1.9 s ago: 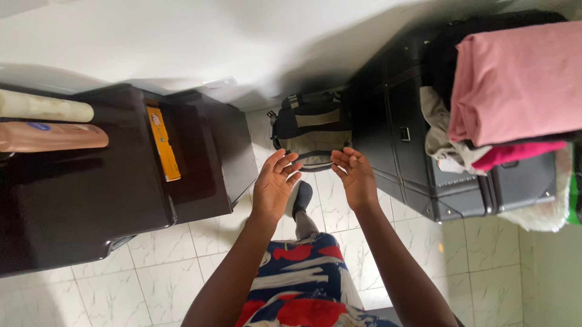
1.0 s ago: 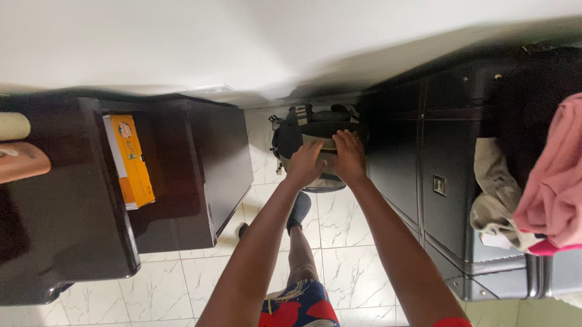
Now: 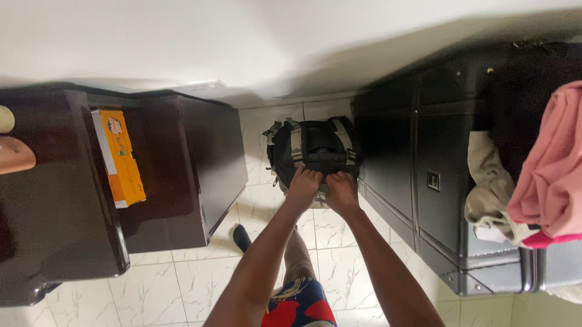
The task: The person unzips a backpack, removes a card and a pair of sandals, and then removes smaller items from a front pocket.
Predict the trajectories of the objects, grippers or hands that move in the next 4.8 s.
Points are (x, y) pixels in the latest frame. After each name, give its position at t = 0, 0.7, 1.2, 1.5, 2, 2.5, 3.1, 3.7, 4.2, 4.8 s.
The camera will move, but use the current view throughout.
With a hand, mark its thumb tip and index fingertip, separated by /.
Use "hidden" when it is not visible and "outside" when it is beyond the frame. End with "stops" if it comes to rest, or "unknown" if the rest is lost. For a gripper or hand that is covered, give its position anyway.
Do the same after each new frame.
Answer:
black and tan backpack: (315, 160) (314, 220) outside outside outside outside outside outside outside outside
left hand: (315, 182)/(318, 179) (311, 255)/(317, 246) outside outside outside outside outside outside outside outside
right hand: (334, 190)/(331, 188) (330, 257)/(332, 258) outside outside outside outside outside outside outside outside

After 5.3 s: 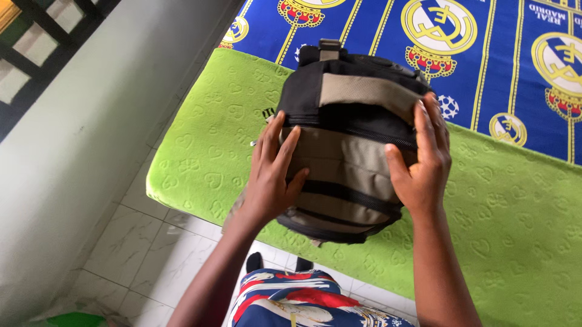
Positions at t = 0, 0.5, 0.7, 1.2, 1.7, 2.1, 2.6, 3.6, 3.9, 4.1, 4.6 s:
black and tan backpack: (346, 150) (332, 147) (331, 148) (334, 147) (335, 146) (332, 143) (323, 136) (327, 137) (328, 138) (325, 134) (321, 131)
left hand: (303, 172)/(296, 129) (283, 201)/(274, 164) (275, 207)/(274, 169) (271, 209)/(275, 170) (267, 204)/(275, 171) (248, 195)/(264, 172) (250, 150)/(252, 133) (247, 139)/(249, 140) (242, 142)/(246, 138) (237, 140)/(244, 131) (231, 139)/(241, 132)
right hand: (391, 145)/(418, 104) (340, 189)/(379, 165) (310, 198)/(326, 176) (315, 197)/(328, 176) (314, 199)/(328, 178) (317, 198)/(327, 180) (268, 189)/(279, 180) (245, 144)/(252, 138) (252, 142)/(255, 142) (252, 141)/(256, 139) (250, 135)/(254, 139)

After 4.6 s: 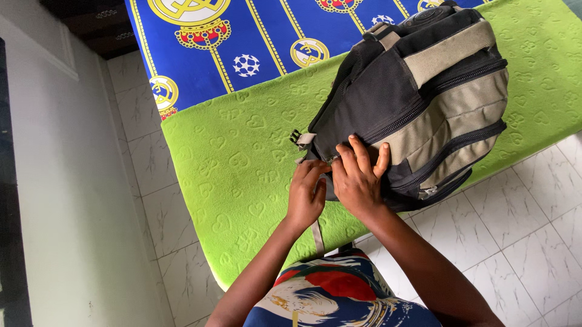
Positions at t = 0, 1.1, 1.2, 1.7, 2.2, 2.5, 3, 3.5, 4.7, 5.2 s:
black and tan backpack: (411, 110) (418, 110) (423, 111) (441, 115) (456, 120) (462, 120) (465, 113) (450, 113) (463, 107) (456, 104)
left hand: (321, 182)/(328, 169) (342, 169)/(347, 158) (352, 167)/(357, 150) (384, 146)/(382, 146) (426, 132)/(417, 129) (424, 128)/(423, 130) (438, 125)/(434, 115) (428, 123)/(425, 125) (511, 89)/(509, 99) (548, 87)/(546, 81)
right hand: (335, 164)/(340, 165) (379, 137)/(388, 133) (387, 131)/(396, 128) (429, 109)/(439, 106) (445, 101)/(448, 103) (451, 97)/(454, 100) (461, 89)/(464, 93) (454, 90)/(467, 92) (512, 60)/(520, 59) (506, 59)/(502, 65)

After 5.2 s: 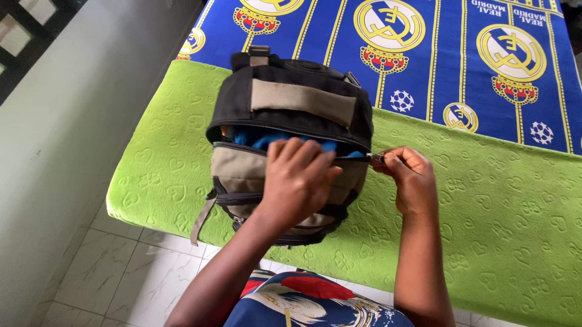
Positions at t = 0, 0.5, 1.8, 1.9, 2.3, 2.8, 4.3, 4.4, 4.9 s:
black and tan backpack: (290, 149) (286, 154) (294, 154) (292, 151) (290, 149) (300, 150) (307, 148) (306, 152) (284, 148)
left hand: (335, 170)/(330, 160) (353, 193)/(354, 190) (299, 200)/(281, 183) (287, 193)/(271, 173) (199, 162)/(193, 146) (213, 156)/(215, 145) (222, 155)/(217, 153) (219, 161)/(213, 155) (205, 194)/(196, 151)
right hand: (388, 154)/(384, 159) (376, 169)/(374, 173) (369, 172)/(377, 168) (373, 171)/(379, 168) (276, 182)/(281, 166) (205, 177)/(217, 151) (219, 172)/(229, 177) (236, 173)/(248, 177) (302, 208)/(314, 175)

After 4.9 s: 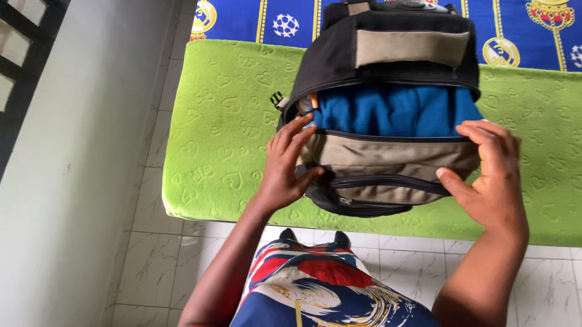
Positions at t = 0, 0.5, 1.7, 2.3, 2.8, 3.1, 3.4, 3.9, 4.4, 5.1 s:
black and tan backpack: (382, 111) (383, 111) (376, 120) (380, 125) (381, 133) (380, 136) (380, 135) (385, 141) (390, 142) (389, 135)
left hand: (320, 172)/(313, 127) (331, 168)/(333, 125) (310, 212)/(301, 195) (306, 198)/(300, 187) (301, 198)/(302, 199) (301, 202)/(303, 203) (303, 203)/(305, 206) (332, 215)/(331, 215) (336, 228)/(330, 222) (327, 229)/(333, 223)
right hand: (442, 167)/(462, 129) (450, 168)/(483, 123) (419, 211)/(419, 205) (365, 235)/(362, 223) (373, 232)/(372, 216) (388, 235)/(382, 218) (388, 235)/(382, 220) (373, 237)/(372, 225) (340, 226)/(341, 223) (410, 214)/(407, 215)

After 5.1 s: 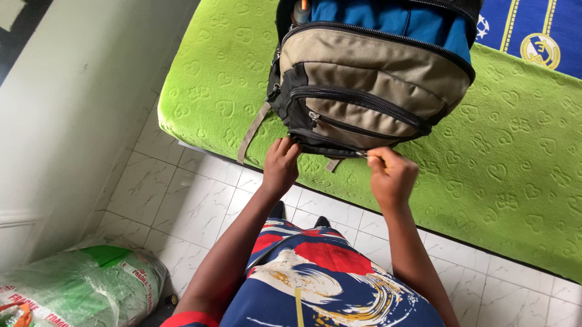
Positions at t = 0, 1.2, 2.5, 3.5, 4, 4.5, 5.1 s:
left hand: (293, 155)/(299, 149) (311, 207)/(315, 205) (323, 220)/(312, 207) (298, 115)/(286, 101) (305, 110)/(290, 97) (302, 104)/(290, 97) (301, 99)/(291, 94)
right hand: (373, 153)/(371, 152) (378, 156)/(381, 153) (385, 168)/(385, 161) (329, 144)/(331, 140) (309, 121)/(316, 124) (321, 128)/(326, 137) (409, 144)/(411, 153)

